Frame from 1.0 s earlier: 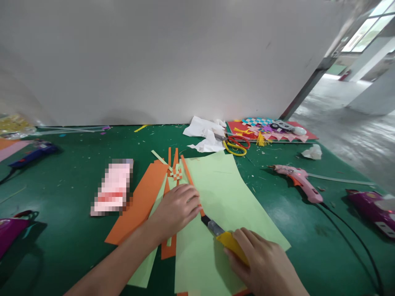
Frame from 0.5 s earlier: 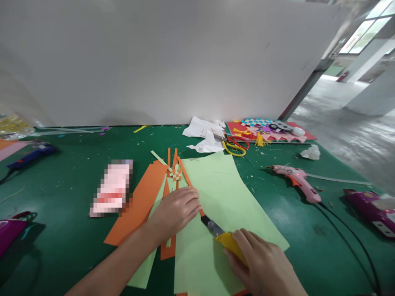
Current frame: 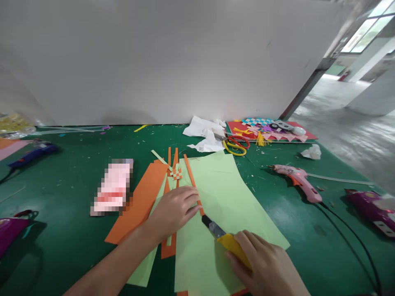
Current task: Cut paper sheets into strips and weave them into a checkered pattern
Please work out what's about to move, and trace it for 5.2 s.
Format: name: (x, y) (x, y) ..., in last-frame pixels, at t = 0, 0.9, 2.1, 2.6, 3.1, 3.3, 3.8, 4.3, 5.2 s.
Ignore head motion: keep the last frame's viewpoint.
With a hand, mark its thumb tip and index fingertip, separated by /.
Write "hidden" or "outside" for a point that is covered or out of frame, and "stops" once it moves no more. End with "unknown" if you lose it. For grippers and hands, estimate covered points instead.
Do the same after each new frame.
yellow utility knife: (228, 241) (228, 239) (226, 237) (226, 235) (225, 232) (227, 232) (230, 230) (230, 231) (231, 235)
left hand: (201, 206)/(201, 201) (201, 206)/(202, 203) (200, 208)/(201, 212) (201, 208)/(202, 211) (201, 208)/(202, 211) (201, 208)/(202, 210) (205, 214)/(202, 208) (203, 213)/(202, 209) (201, 208)/(202, 208)
right hand: (231, 248)/(238, 253) (233, 249)/(237, 252) (229, 242)/(236, 247) (229, 241)/(236, 246) (228, 239)/(235, 242) (229, 239)/(237, 242) (231, 237)/(240, 240) (232, 237)/(241, 241) (234, 242)/(239, 244)

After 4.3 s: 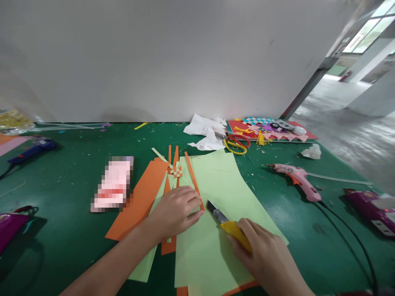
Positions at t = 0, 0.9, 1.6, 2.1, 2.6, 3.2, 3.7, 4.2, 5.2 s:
yellow utility knife: (230, 228) (231, 232) (234, 236) (233, 237) (232, 238) (231, 238) (228, 225) stops
left hand: (203, 210)/(202, 206) (201, 206)/(202, 206) (199, 206)/(201, 205) (202, 209)/(201, 207) (202, 211)/(200, 207) (202, 211)/(200, 207) (200, 205)/(201, 206) (201, 209)/(200, 207) (197, 204)/(201, 205)
right hand: (232, 234)/(240, 239) (234, 239)/(238, 242) (237, 245)/(241, 244) (238, 245)/(240, 244) (237, 247)/(237, 243) (237, 247)/(238, 245) (231, 232)/(235, 233) (231, 233)/(234, 231) (228, 230)/(233, 230)

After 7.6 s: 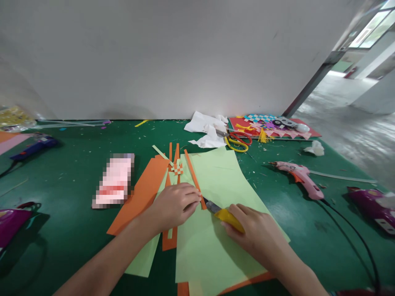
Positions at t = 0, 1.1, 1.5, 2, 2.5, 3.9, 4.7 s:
yellow utility knife: (224, 215) (223, 214) (225, 215) (224, 216) (225, 217) (224, 207) (235, 219)
left hand: (198, 202)/(202, 203) (197, 195)/(200, 193) (196, 194)/(200, 192) (195, 194)/(200, 193) (195, 197)/(198, 198) (195, 197)/(197, 200) (202, 203)/(199, 194)
right hand: (226, 221)/(231, 220) (227, 220)/(230, 218) (228, 221)/(233, 222) (227, 223)/(232, 222) (228, 223)/(233, 222) (225, 213)/(232, 215) (238, 226)/(244, 227)

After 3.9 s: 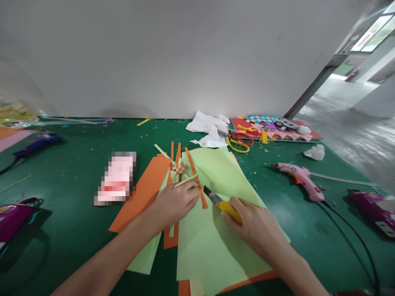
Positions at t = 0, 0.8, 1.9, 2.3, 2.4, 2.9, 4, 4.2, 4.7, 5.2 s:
yellow utility knife: (225, 206) (236, 219) (226, 210) (224, 208) stops
light green paper strip: (186, 181) (187, 179) (220, 179) stops
left hand: (196, 196)/(198, 199) (204, 202)/(200, 193) (202, 201)/(200, 194) (203, 201)/(200, 194) (202, 201)/(199, 195) (201, 201)/(199, 196) (200, 216)/(209, 207) (199, 219)/(209, 206) (200, 225)/(210, 204) (200, 227)/(209, 206)
right hand: (226, 212)/(233, 214) (239, 226)/(245, 227) (228, 216)/(233, 215) (228, 215)/(232, 213) (228, 214)/(232, 213) (227, 213)/(230, 212) stops

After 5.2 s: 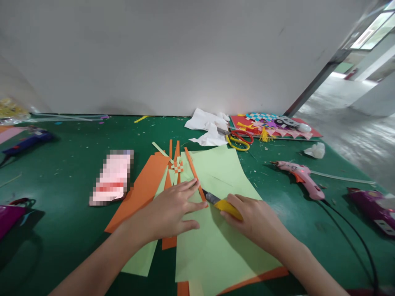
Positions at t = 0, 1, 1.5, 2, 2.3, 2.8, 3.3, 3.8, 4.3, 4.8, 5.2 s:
yellow utility knife: (223, 206) (222, 205) (226, 217) (226, 217) (227, 217) (226, 217) (227, 217) (225, 212) (224, 207) (225, 211) (229, 218)
orange paper strip: (195, 175) (196, 175) (202, 184) (201, 183) (202, 183) (202, 183) (201, 183) (202, 183) (201, 183) (202, 186) (205, 192)
left hand: (199, 227)/(208, 206) (198, 226)/(209, 210) (206, 209)/(209, 201) (212, 209)/(206, 201) (214, 216)/(207, 202) (214, 221)/(206, 193) (214, 220)/(203, 191) (214, 220)/(204, 193) (214, 220)/(204, 195) (216, 227)/(205, 195) (210, 206)/(208, 196)
right hand: (225, 211)/(230, 210) (224, 211)/(229, 210) (229, 224)/(234, 225) (229, 224)/(234, 224) (228, 225)/(234, 224) (229, 225)/(234, 224) (229, 225)/(234, 224) (229, 218)/(234, 219) (226, 213)/(232, 212) (227, 217)/(234, 217) (232, 224)/(238, 227)

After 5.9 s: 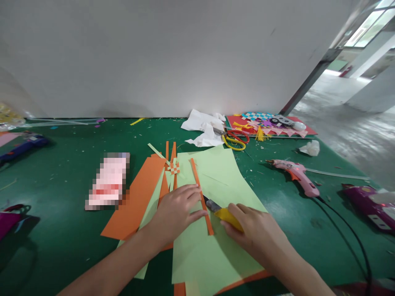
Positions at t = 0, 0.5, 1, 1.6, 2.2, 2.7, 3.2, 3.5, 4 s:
yellow utility knife: (223, 214) (222, 211) (222, 211) (220, 206) (220, 204) (222, 214) (222, 214) (222, 213) (220, 209)
orange paper strip: (201, 192) (201, 193) (201, 193) (201, 192) (201, 193) (202, 204) stops
left hand: (208, 213)/(202, 197) (209, 213)/(202, 195) (210, 214)/(200, 187) (209, 214)/(201, 187) (210, 217)/(201, 189) (209, 214)/(203, 198) (208, 212)/(203, 189) (208, 212)/(202, 186) (208, 212)/(201, 186)
right hand: (227, 221)/(232, 221) (226, 217)/(230, 216) (226, 217)/(230, 216) (224, 211)/(228, 211) (223, 210)/(228, 209) (226, 220)/(231, 220) (227, 218)/(231, 220) (226, 218)/(231, 220) (224, 215)/(228, 214)

